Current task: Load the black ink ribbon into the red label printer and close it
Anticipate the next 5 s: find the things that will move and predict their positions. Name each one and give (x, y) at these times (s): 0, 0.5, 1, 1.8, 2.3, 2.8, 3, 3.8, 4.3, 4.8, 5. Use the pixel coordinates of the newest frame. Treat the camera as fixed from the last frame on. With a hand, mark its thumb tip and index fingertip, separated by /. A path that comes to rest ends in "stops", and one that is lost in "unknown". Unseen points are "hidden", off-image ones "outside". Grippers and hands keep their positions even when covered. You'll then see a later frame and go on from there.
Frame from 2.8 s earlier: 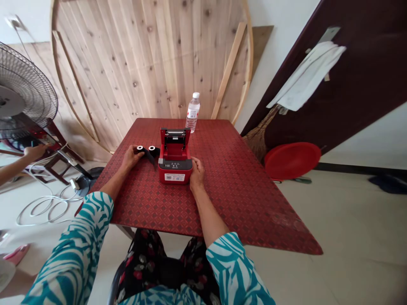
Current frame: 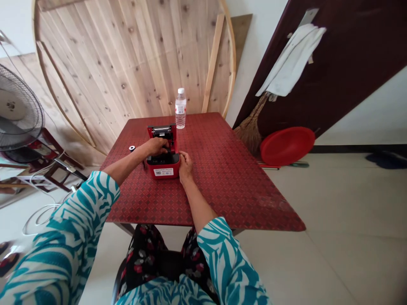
left hand: (164, 152)/(167, 150) (165, 151)/(168, 150) (163, 153)/(168, 155) (157, 161)/(163, 159) (149, 160)/(156, 158) (150, 160)/(157, 155) (153, 162)/(157, 158) (147, 157)/(153, 152) (119, 153)/(119, 149) (130, 153)/(128, 152) (142, 156)/(142, 160)
right hand: (181, 155)/(177, 153) (181, 155)/(177, 153) (181, 155)/(178, 153) (182, 151)/(182, 150) (180, 131)/(175, 130) (181, 125)/(173, 127) (184, 129)/(176, 133) (185, 148)/(176, 148) (192, 149)/(188, 146) (186, 149)/(181, 149) (185, 149)/(179, 150)

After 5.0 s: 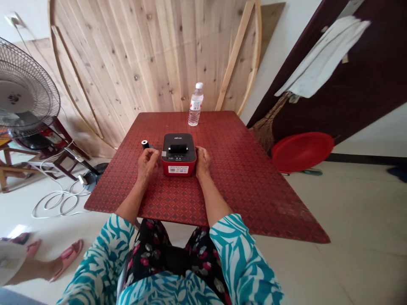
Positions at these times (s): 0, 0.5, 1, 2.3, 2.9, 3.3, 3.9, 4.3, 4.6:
left hand: (157, 151)/(156, 155) (165, 153)/(160, 152) (165, 154)/(161, 156) stops

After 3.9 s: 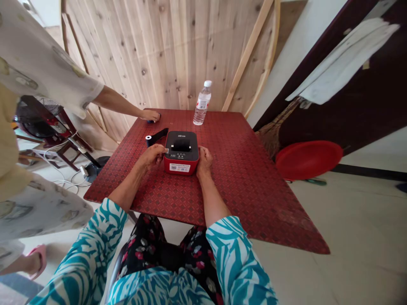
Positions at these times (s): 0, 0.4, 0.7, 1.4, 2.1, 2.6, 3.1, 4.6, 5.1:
black ink ribbon roll: hidden hidden hidden (182, 143) (182, 143) (180, 141) hidden hidden (154, 149)
left hand: (167, 150)/(162, 152) (166, 151)/(161, 152) (166, 152)/(161, 152) (148, 145)/(142, 136) (150, 138)/(148, 134) (170, 145)/(179, 146) unknown

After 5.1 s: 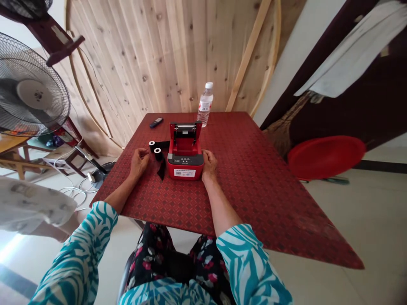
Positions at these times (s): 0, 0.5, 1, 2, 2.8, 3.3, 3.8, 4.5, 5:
black ink ribbon roll: (153, 147) (152, 145) (152, 146) (152, 144) (172, 137) (184, 147) (185, 149) (186, 154) (186, 157)
left hand: (151, 155)/(148, 151) (155, 151)/(153, 143) (155, 149)/(153, 145) (156, 148)/(153, 144) (161, 135)/(163, 133) (177, 144)/(181, 142) (183, 151)/(187, 151) (182, 150)/(185, 155) (179, 151)/(178, 152)
right hand: (204, 153)/(199, 151) (204, 152)/(199, 151) (204, 152)/(199, 150) (205, 153)/(200, 151) (203, 151)/(198, 151) (204, 152)/(198, 150) (204, 151)/(199, 151) (209, 133)/(205, 133) (213, 137)/(200, 139)

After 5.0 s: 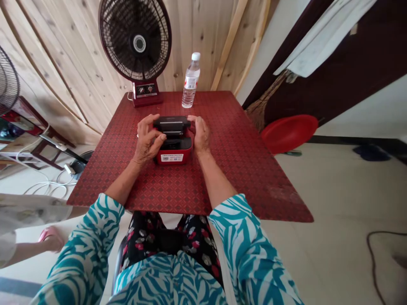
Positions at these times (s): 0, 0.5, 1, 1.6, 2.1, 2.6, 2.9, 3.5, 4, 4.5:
left hand: (164, 136)/(163, 137) (154, 134)/(161, 135) (143, 137)/(145, 137) (154, 138)/(148, 139) (142, 131)/(139, 132) (153, 138)/(149, 135) stops
right hand: (199, 118)/(186, 121) (198, 131)/(185, 131) (197, 132)/(189, 131) (192, 134)/(185, 135) stops

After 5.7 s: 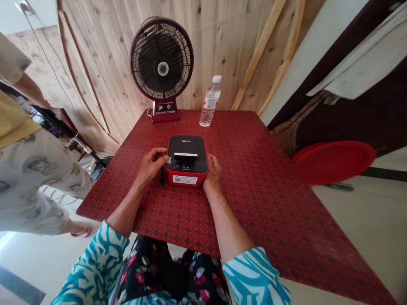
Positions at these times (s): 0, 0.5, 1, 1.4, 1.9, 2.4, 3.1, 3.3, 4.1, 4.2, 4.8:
black ink ribbon roll: hidden hidden hidden hidden hidden (186, 150) (186, 150) (186, 150) (186, 153) (187, 152) (158, 129)
left hand: (169, 158)/(167, 151) (168, 158)/(168, 152) (166, 156)/(167, 151) (168, 157)/(167, 153) (168, 160)/(166, 152) (168, 161)/(167, 152) (167, 152)/(171, 149) (174, 151)/(177, 152) (183, 155)/(184, 156) (182, 156)/(185, 158) (159, 138)/(158, 127)

